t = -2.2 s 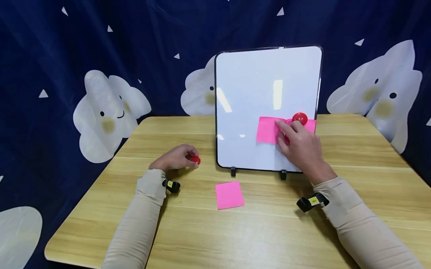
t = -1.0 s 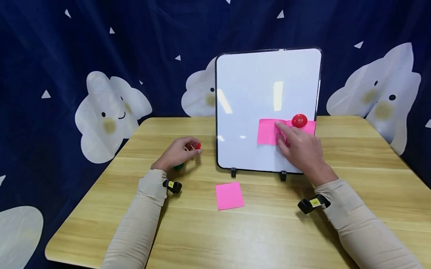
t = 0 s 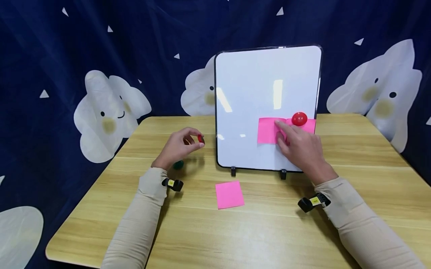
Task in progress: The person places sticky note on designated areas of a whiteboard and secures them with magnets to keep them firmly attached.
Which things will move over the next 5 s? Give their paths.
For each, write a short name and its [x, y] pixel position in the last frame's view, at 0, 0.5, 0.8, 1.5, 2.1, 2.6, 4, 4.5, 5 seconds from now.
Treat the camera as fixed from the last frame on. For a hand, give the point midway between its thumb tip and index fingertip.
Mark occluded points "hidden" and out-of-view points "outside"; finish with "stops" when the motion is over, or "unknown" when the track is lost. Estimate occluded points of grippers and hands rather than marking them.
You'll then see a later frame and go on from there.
red round magnet: [200, 139] [202, 135] [202, 134] [205, 133] [211, 131] [217, 127] [251, 121] [257, 117] [264, 117]
left hand: [201, 140] [202, 137] [204, 136] [206, 134] [212, 133] [220, 127] [253, 122] [260, 118] [266, 119]

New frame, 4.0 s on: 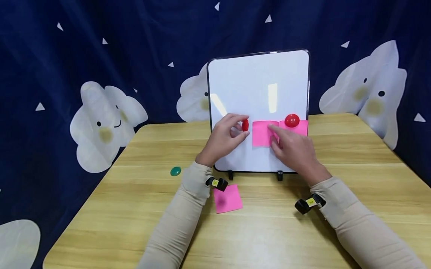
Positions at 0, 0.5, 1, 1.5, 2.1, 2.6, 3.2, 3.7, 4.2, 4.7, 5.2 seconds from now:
red round magnet: [245, 125] [251, 120] [257, 121] [262, 122] stops
left hand: [247, 125] [254, 121] [260, 122] [263, 122] [265, 123] [265, 124] [266, 124] [253, 127] [239, 132] [232, 139] [222, 144]
right hand: [269, 134] [269, 134] [270, 134] [269, 135] [268, 136] [269, 136] [269, 136] [269, 136] [265, 141] [248, 154] [234, 179]

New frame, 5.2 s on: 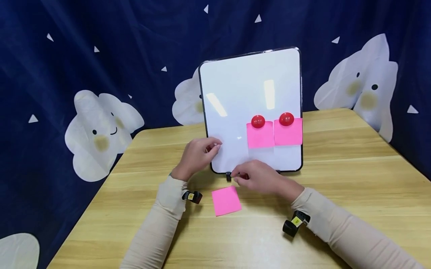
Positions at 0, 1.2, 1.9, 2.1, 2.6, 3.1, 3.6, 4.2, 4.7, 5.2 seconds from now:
pink sticky note: [226, 201] [226, 201] [226, 201] [226, 201] [226, 201] [226, 200] [227, 195] [227, 188] [227, 185] [227, 177]
left hand: [218, 146] [200, 154] [187, 162] [182, 165] [177, 170] stops
right hand: [232, 181] [231, 194] [232, 194] [231, 194] [236, 194] [238, 193] [239, 187] [237, 183] [236, 180] [237, 175]

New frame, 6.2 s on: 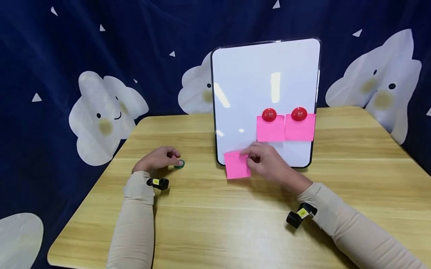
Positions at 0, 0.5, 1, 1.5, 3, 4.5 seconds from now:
pink sticky note: [237, 164] [235, 154] [235, 140] [236, 134] [239, 128] [240, 129]
right hand: [243, 159] [242, 148] [241, 136] [240, 131] [244, 128] [245, 131]

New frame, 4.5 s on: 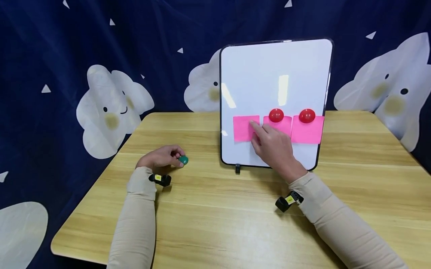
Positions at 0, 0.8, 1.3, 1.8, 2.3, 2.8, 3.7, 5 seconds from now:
green round magnet: [183, 160] [185, 159] [184, 158] [185, 154] [187, 150] [186, 149] [186, 149] [205, 134]
left hand: [181, 162] [182, 160] [181, 161] [183, 157] [184, 152] [185, 150] [185, 148] [204, 133]

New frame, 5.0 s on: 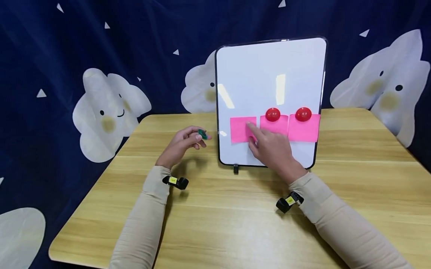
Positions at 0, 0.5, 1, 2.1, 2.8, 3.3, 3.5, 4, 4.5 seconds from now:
green round magnet: [203, 134] [209, 130] [211, 129] [226, 117] [234, 116] [238, 115] [240, 115] stops
left hand: [202, 134] [208, 129] [211, 128] [226, 117] [234, 117] [239, 116] [241, 115] stops

